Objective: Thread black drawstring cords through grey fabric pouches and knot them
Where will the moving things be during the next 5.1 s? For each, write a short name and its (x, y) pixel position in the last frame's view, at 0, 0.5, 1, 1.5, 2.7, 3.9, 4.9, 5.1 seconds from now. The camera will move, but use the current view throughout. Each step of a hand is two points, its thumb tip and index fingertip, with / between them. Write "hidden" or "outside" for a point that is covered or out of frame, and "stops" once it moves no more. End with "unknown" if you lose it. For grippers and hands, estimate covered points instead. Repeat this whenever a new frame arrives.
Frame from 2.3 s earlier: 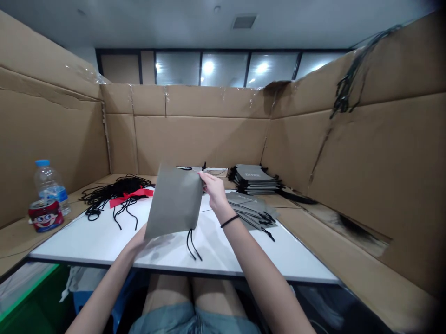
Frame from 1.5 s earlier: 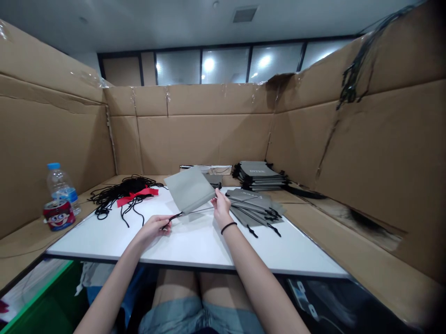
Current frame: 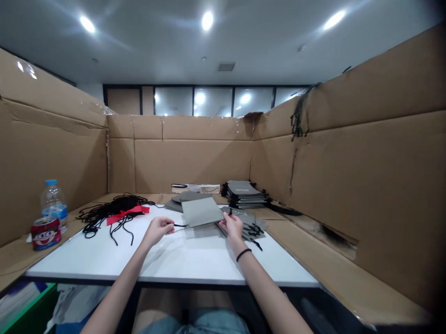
grey pouch with black drawstring: (202, 212) (209, 223) (211, 220) (210, 221) (214, 222) stops
left hand: (177, 224)/(174, 224) (184, 215)/(185, 214) (177, 217)/(178, 214) (178, 223)/(182, 218) (177, 222)/(181, 224) (180, 232)/(178, 235) (181, 222)/(183, 222) (183, 222)/(185, 220)
right hand: (223, 212)/(228, 214) (179, 220)/(177, 218) (184, 219)/(183, 221) (185, 219)/(182, 221) (187, 220)/(184, 222) stops

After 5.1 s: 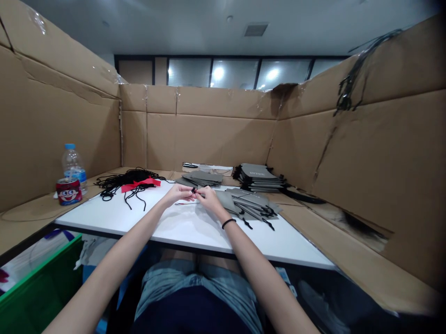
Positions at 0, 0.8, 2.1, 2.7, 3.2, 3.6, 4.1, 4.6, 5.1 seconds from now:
left hand: (195, 195)/(197, 195) (188, 186)/(191, 195) (191, 188)/(193, 191) (197, 199)/(199, 201) (196, 204)/(193, 206) (196, 202)/(195, 198) (194, 198)/(196, 195) (194, 197)/(196, 187) (194, 197)/(190, 185)

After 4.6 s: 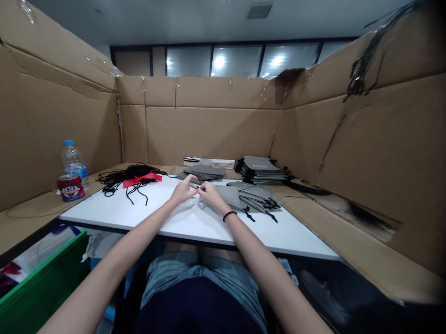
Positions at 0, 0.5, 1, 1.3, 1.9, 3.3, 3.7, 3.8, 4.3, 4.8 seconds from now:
grey pouch with black drawstring: (226, 196) (225, 196) (225, 196) (224, 195) (223, 192) (213, 187) (216, 186) (217, 187) (219, 189) (218, 191)
left hand: (196, 191)/(197, 181) (196, 191)/(192, 179) (197, 188)/(190, 178) (198, 188)/(190, 178) (196, 188)/(193, 183) (193, 186)/(192, 185) (195, 187)/(194, 187) (196, 188)/(195, 188) (196, 191)/(197, 192) (195, 193)/(196, 194)

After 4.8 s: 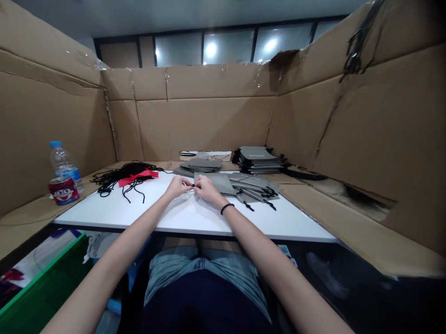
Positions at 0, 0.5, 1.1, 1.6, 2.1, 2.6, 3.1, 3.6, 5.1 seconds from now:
grey pouch with black drawstring: (215, 184) (216, 184) (217, 185) (217, 184) (219, 185) (220, 185) (221, 186) (223, 188) (229, 194)

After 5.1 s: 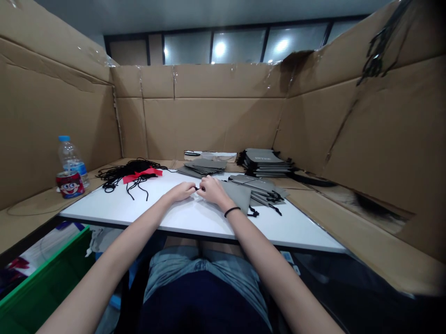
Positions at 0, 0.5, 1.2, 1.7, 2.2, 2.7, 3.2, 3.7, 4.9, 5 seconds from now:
left hand: (194, 189)/(194, 194) (194, 191)/(192, 195) (193, 183)/(189, 187) (193, 183)/(188, 185) (201, 186)/(193, 192) (200, 185)/(192, 191) (200, 182)/(190, 188) (196, 186)/(187, 189) (203, 182)/(190, 189) (202, 181)/(190, 188)

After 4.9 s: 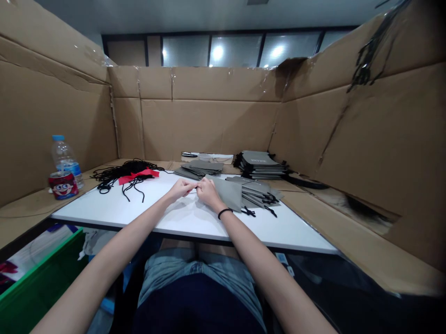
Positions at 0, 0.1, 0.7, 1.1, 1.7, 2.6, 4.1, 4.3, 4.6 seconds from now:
left hand: (199, 184)/(186, 191) (198, 183)/(186, 190) (196, 179)/(188, 191) (192, 173)/(190, 185) (195, 186)/(193, 184) (196, 185)/(187, 191) (197, 180)/(185, 186) (198, 181)/(185, 186) (192, 169)/(185, 184)
right hand: (199, 187)/(195, 192) (199, 186)/(195, 191) (198, 187)/(197, 195) (197, 187)/(194, 193) (194, 186)/(192, 193) (188, 188)/(191, 190) (193, 182)/(198, 187) stops

